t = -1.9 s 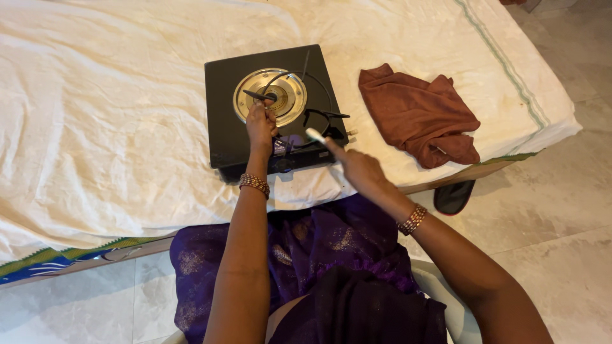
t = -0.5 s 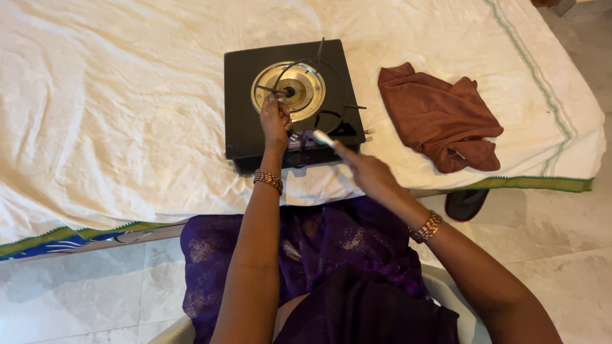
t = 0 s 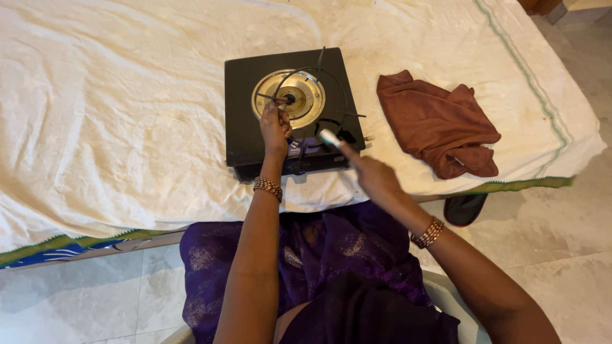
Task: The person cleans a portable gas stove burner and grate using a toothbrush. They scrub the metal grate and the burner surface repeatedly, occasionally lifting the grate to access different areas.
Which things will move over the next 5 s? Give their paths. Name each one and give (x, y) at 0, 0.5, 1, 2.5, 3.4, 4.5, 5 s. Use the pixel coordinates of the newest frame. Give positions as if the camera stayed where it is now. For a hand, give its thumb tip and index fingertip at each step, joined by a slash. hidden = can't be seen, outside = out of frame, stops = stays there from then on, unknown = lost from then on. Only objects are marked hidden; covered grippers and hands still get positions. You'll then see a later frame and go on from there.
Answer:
black metal stove grate: (310, 105) (312, 105) (312, 105) (321, 131) (312, 122) (313, 118) (312, 117)
white and green toothbrush: (341, 147) (349, 144) (352, 137) (360, 141) (356, 141) (350, 144) (355, 138)
left hand: (273, 104)/(281, 102) (274, 105)/(282, 104) (273, 103)/(285, 101) (351, 164)/(343, 138) (318, 156)/(323, 136) (319, 149)/(319, 123) (319, 148)/(318, 121)
right hand: (359, 168)/(343, 142) (366, 167)/(349, 141) (367, 160)/(352, 133) (367, 157)/(360, 135) (367, 157)/(357, 135) (362, 168)/(353, 141) (368, 161)/(359, 132)

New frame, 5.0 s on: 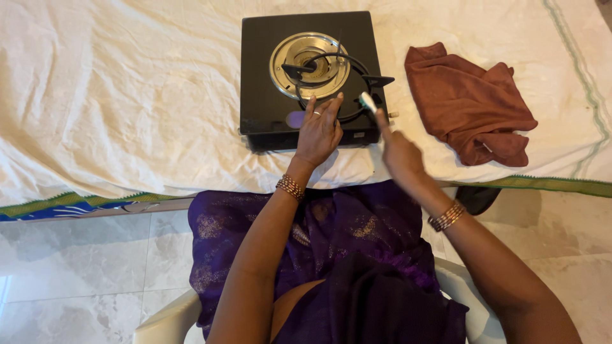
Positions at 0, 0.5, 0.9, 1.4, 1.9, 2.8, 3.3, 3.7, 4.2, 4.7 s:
black metal stove grate: (333, 87) (334, 88) (334, 86) (341, 76) (366, 88) (367, 84) (368, 90) (363, 90) (369, 96) (370, 97)
white and green toothbrush: (377, 115) (375, 117) (378, 112) (391, 96) (416, 84) (375, 102) (409, 90) (397, 91) (406, 94) (422, 80)
left hand: (337, 123)/(339, 92) (338, 122)/(341, 92) (339, 122)/(341, 94) (344, 82)/(346, 74) (337, 70)/(336, 68) (341, 68)/(335, 71) (338, 73)/(334, 75) (334, 72)/(331, 74) (335, 73)/(336, 77) (332, 71)/(336, 77)
right hand: (387, 140)/(382, 108) (387, 143)/(381, 110) (391, 140)/(382, 107) (397, 129)/(396, 92) (412, 119)/(425, 79) (388, 138)/(386, 103) (405, 122)/(422, 84) (402, 126)/(411, 90) (421, 130)/(417, 91) (432, 133)/(428, 88)

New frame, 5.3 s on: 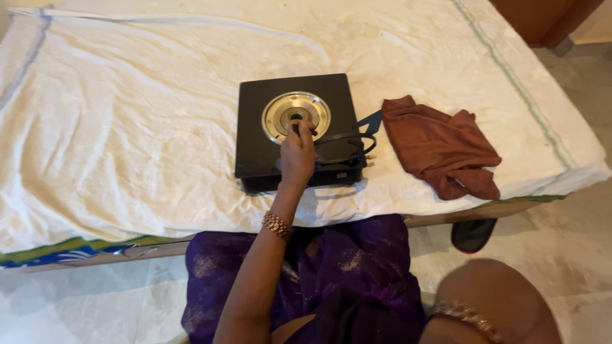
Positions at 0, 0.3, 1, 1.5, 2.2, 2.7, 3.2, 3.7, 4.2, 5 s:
black metal stove grate: (339, 143) (327, 153) (337, 133) (345, 132) (347, 137) (341, 139) (336, 143) (335, 146) (335, 135) (354, 124)
white and green toothbrush: hidden hidden (368, 143) (321, 138) (338, 149) (388, 133) (376, 150) (379, 141) (363, 89) (356, 100)
left hand: (303, 123)/(310, 128) (290, 133)/(299, 138) (301, 109)/(309, 115) (298, 105)/(322, 115) (304, 103)/(323, 119) (302, 101)/(319, 124) (298, 103)/(315, 127) (290, 112)/(314, 130) (283, 127)/(305, 134) (336, 118)/(332, 139)
right hand: (345, 264)/(340, 255) (358, 231)/(358, 230) (367, 174)/(375, 140) (319, 165)/(324, 131) (344, 182)/(344, 145) (379, 156)/(394, 123) (381, 178)/(383, 145) (371, 149)/(373, 134) (364, 113)/(364, 105) (359, 119)/(364, 102)

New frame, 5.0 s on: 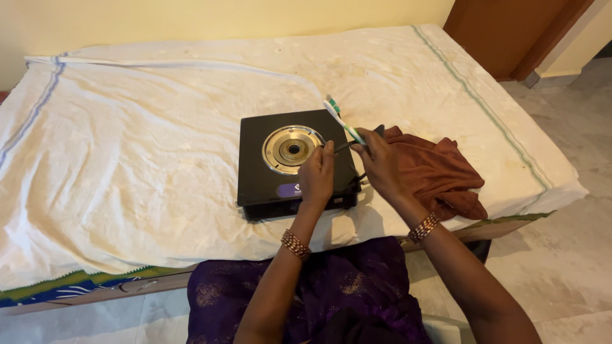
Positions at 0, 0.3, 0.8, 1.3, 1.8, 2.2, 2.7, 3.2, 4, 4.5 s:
black metal stove grate: (348, 149) (345, 155) (339, 163) (334, 161) (334, 159) (329, 154) (333, 159) (319, 191) (320, 181) (319, 182)
white and green toothbrush: (348, 128) (349, 154) (339, 166) (367, 155) (373, 144) (341, 162) (345, 155) (363, 152) (356, 206) (359, 194)
left hand: (331, 144)/(329, 162) (325, 151)/(321, 159) (331, 157)/(323, 163) (331, 160)/(319, 164) (327, 158)/(317, 163) (313, 147)/(311, 157) (305, 146)/(308, 155) (298, 154)/(300, 170) (298, 156)/(296, 167) (297, 156)/(296, 165)
right hand: (351, 144)/(356, 130) (356, 178)/(353, 160) (343, 190)/(342, 165) (378, 179)/(373, 150) (382, 168)/(375, 140) (354, 191)/(345, 164) (360, 184)/(349, 155) (371, 178)/(365, 150) (373, 215)/(358, 202) (374, 204)/(361, 190)

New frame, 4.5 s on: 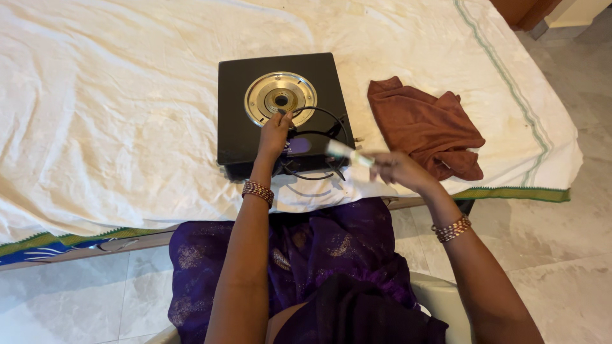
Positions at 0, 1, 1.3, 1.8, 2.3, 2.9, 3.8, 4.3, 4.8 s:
white and green toothbrush: (358, 159) (370, 170) (371, 138) (369, 153) (365, 149) (353, 126) (361, 145) (362, 142) (372, 132)
right hand: (373, 169)/(360, 154) (388, 182)/(369, 168) (379, 156)/(374, 134) (382, 166)/(370, 149) (376, 164)/(367, 144) (364, 143)/(355, 119) (362, 148)/(362, 135) (368, 155)/(365, 139) (375, 145)/(374, 128)

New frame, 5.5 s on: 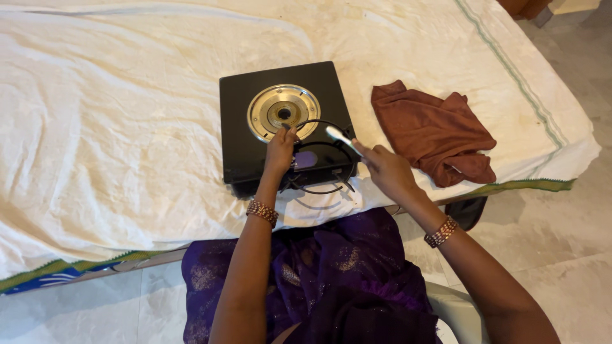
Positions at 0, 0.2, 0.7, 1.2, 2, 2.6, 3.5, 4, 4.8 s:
black metal stove grate: (319, 157) (317, 156) (317, 151) (319, 147) (320, 150) (304, 131) (311, 124) (312, 126) (316, 132)
white and green toothbrush: (350, 143) (351, 150) (345, 156) (364, 178) (379, 172) (402, 148) (364, 155) (375, 152) (366, 147)
left hand: (294, 128)/(294, 137) (293, 128)/(293, 135) (288, 125)/(291, 137) (289, 123)/(294, 134) (291, 125)/(276, 119) (280, 123)/(286, 123) (285, 129)/(277, 121) (282, 130)/(279, 118) (283, 125)/(282, 116)
right hand: (365, 162)/(355, 142) (367, 162)/(351, 142) (359, 171)/(346, 150) (386, 198)/(368, 174) (386, 192)/(383, 172) (401, 174)/(405, 149) (363, 165)/(364, 141) (375, 163)/(374, 139) (377, 161)/(368, 144)

